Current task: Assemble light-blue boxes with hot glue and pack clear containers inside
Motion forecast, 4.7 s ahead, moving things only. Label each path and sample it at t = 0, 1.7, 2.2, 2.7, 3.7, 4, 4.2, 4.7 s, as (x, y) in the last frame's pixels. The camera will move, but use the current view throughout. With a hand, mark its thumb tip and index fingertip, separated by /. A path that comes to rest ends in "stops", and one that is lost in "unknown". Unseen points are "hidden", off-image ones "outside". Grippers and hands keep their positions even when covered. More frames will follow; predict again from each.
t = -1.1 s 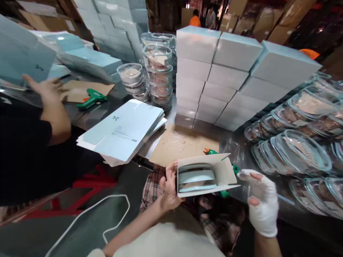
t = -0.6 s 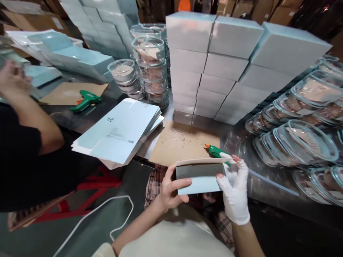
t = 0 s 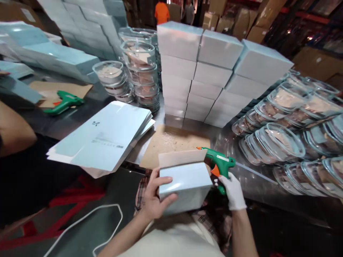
green hot glue gun: (220, 164) hidden hidden (225, 182) (212, 158) stops
light-blue cardboard box: (184, 184) (245, 215) (193, 187) (188, 187) (194, 202) (191, 197) (187, 190) (195, 103)
left hand: (175, 193)/(171, 180) (230, 252)/(229, 223) (194, 183)/(191, 174) (184, 185)/(180, 175) (187, 183)/(182, 173) (184, 182)/(183, 178) (179, 170)/(177, 168) (116, 145)/(115, 128)

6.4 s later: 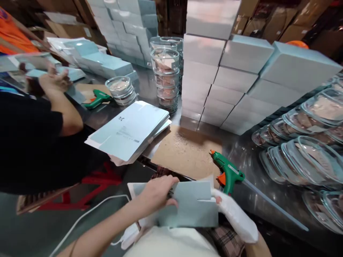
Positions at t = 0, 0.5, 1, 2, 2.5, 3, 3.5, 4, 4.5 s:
green hot glue gun: (227, 170) (227, 170) (227, 170) (258, 179) (223, 200) (241, 183) (226, 163) stops
light-blue cardboard box: (182, 204) (202, 193) (209, 202) (196, 194) (197, 198) (195, 193) (202, 200) (196, 208) (212, 175)
left hand: (180, 205)/(179, 185) (182, 207)/(185, 175) (194, 222)/(194, 199) (196, 181)/(193, 174) (204, 187)/(201, 180) (189, 182)/(186, 174) (194, 191)/(192, 181) (185, 185)/(188, 184) (172, 172)/(167, 162)
right hand: (213, 197)/(199, 196) (232, 225)/(249, 200) (224, 200)/(229, 190) (238, 193)/(236, 198) (212, 205)/(216, 192) (227, 186)/(224, 187) (223, 173)/(223, 167) (209, 195)/(204, 187) (226, 205)/(224, 209)

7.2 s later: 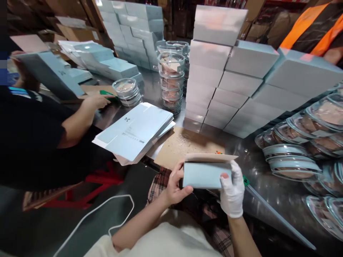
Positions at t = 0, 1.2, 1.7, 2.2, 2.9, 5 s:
green hot glue gun: (245, 182) (266, 181) (224, 202) (247, 190) (231, 178) (231, 178)
light-blue cardboard box: (207, 173) (200, 192) (203, 195) (199, 192) (206, 202) (270, 23)
light-blue cardboard box: (134, 131) (134, 131) (134, 131) (134, 131) (134, 131) (141, 127)
left hand: (189, 189)/(191, 172) (199, 181)/(196, 174) (207, 187)/(204, 181) (197, 184)/(194, 176) (197, 185)/(192, 169) (136, 114)/(120, 106)
right hand: (223, 171)/(224, 163) (241, 194)/(240, 195) (213, 205)/(217, 210) (231, 193)/(230, 195) (232, 178)/(220, 171) (256, 64)/(265, 57)

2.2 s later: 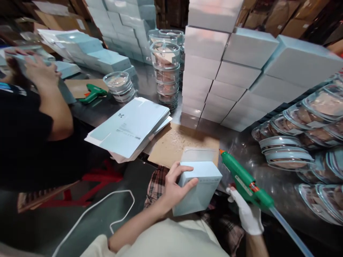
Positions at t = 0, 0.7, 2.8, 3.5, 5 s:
green hot glue gun: (244, 181) (229, 170) stops
light-blue cardboard box: (197, 186) (205, 195) (271, 1) (261, 27) (261, 27)
light-blue cardboard box: (129, 126) (129, 126) (137, 123) (193, 177) (205, 189)
left hand: (196, 178)/(192, 170) (196, 179)/(190, 163) (130, 110)/(112, 101) (184, 172)/(184, 162) (191, 209)/(188, 181)
right hand: (229, 184)/(228, 187) (230, 170)/(217, 164) (255, 51)/(264, 43) (226, 165)/(224, 159) (218, 190)/(228, 182)

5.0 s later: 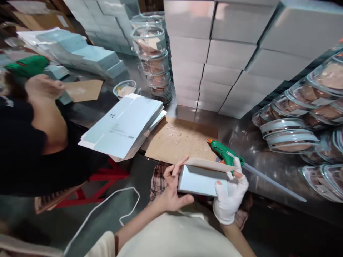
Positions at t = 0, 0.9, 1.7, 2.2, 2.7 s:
green hot glue gun: (226, 154) (251, 152) (236, 156) (228, 158) (227, 148)
light-blue cardboard box: (205, 180) (191, 177) (195, 179) (194, 179) (204, 189)
left hand: (190, 200)/(187, 173) (187, 168)/(184, 161) (199, 170)/(194, 162) (188, 173)/(184, 163) (193, 177)/(187, 158)
right hand: (217, 180)/(227, 172) (236, 167)/(240, 172) unknown

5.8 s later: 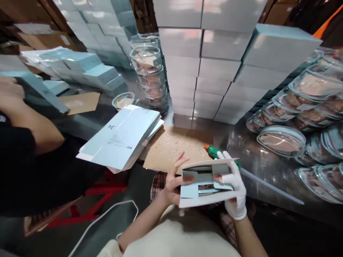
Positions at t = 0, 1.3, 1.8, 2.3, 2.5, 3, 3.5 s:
green hot glue gun: (215, 153) (259, 168) (245, 168) (235, 168) (223, 161) (214, 152) (214, 152)
light-blue cardboard box: (208, 184) (196, 179) (198, 182) (192, 181) (194, 185) (203, 194) (200, 190)
left hand: (188, 209)/(190, 180) (191, 174)/(189, 167) (199, 178)/(197, 170) (188, 178)/(186, 169) (187, 181)/(186, 171) (191, 177)/(184, 162) (193, 177)/(194, 176)
right hand: (221, 194)/(216, 176) (236, 182)/(236, 182) unknown

